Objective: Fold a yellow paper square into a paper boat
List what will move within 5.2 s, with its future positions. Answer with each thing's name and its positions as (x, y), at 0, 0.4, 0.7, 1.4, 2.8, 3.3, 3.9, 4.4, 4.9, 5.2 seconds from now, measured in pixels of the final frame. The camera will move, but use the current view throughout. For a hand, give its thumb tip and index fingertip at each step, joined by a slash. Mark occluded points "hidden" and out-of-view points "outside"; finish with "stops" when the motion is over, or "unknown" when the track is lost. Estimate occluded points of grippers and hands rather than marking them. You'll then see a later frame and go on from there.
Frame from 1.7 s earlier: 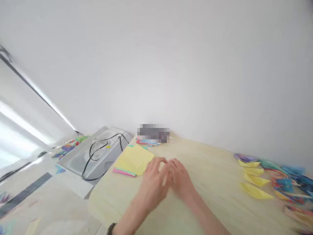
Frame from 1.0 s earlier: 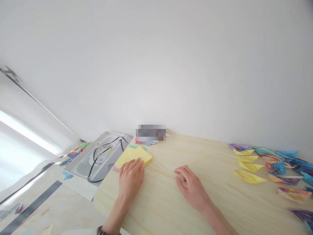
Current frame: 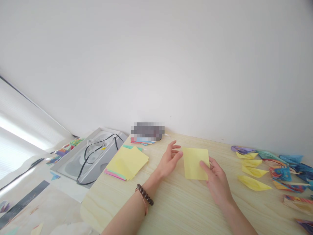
yellow paper square: (196, 164) (195, 165) (193, 168) (193, 172) (191, 170) (193, 172) (198, 181) stops
left hand: (183, 154)/(181, 143) (191, 166)/(193, 162) (189, 165)/(191, 165) (180, 154)/(190, 159) (187, 165)/(187, 164) (188, 167)/(187, 166) (192, 173)/(191, 175) stops
right hand: (203, 162)/(201, 154) (200, 164)/(198, 158) (197, 166)/(194, 160) (201, 175)/(190, 168) (194, 171)/(193, 161) (195, 173)/(193, 163) (200, 180)/(197, 175) (199, 180)/(197, 175) (199, 181)/(197, 173) (199, 181)/(196, 172)

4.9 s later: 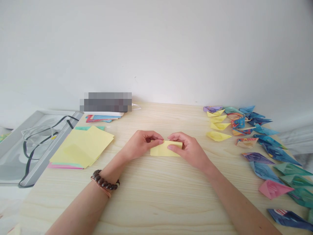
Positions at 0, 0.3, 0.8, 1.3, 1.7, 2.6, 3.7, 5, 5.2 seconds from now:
yellow paper square: (166, 149) (166, 149) (166, 149) (165, 151) (165, 154) (163, 154) (169, 156) stops
left hand: (162, 142)/(163, 143) (163, 143)/(163, 143) (163, 143)/(163, 144) (163, 144)/(162, 146) (162, 147)/(162, 148) (160, 147)/(160, 148) (154, 151)/(155, 153) (161, 148)/(145, 151) (161, 148)/(144, 150)
right hand: (170, 147)/(169, 140) (171, 147)/(169, 139) (170, 147)/(168, 139) (169, 145)/(167, 145) (170, 147)/(168, 148) (171, 148)/(169, 151) (175, 150)/(174, 153) (177, 147)/(186, 158) (177, 147)/(184, 158)

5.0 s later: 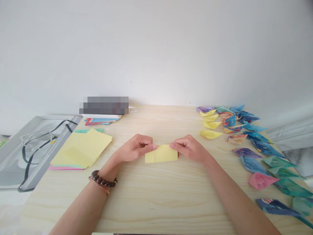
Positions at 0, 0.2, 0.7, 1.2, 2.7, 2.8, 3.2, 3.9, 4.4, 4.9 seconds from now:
left hand: (157, 147)/(142, 151) (157, 148)/(141, 150) (158, 149)/(157, 154) (148, 150)/(143, 156) (158, 154)/(162, 146) (158, 154)/(163, 146) (157, 153)/(163, 147) (156, 152)/(164, 145) stops
right hand: (172, 146)/(181, 156) (171, 146)/(179, 156) (167, 150)/(169, 153) (172, 148)/(174, 152) (173, 152)/(165, 145) (174, 152)/(166, 143) (174, 154)/(164, 150) stops

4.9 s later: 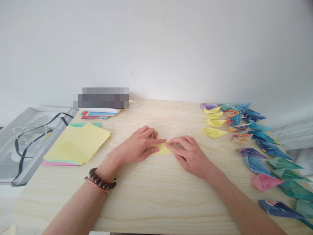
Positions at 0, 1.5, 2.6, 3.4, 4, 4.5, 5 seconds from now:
left hand: (158, 149)/(168, 142) (167, 148)/(165, 143) stops
right hand: (177, 152)/(166, 146) (177, 153)/(166, 145) (181, 152)/(171, 148) (178, 146)/(172, 146) (184, 152)/(180, 153) (184, 150)/(178, 147) (176, 148)/(173, 146)

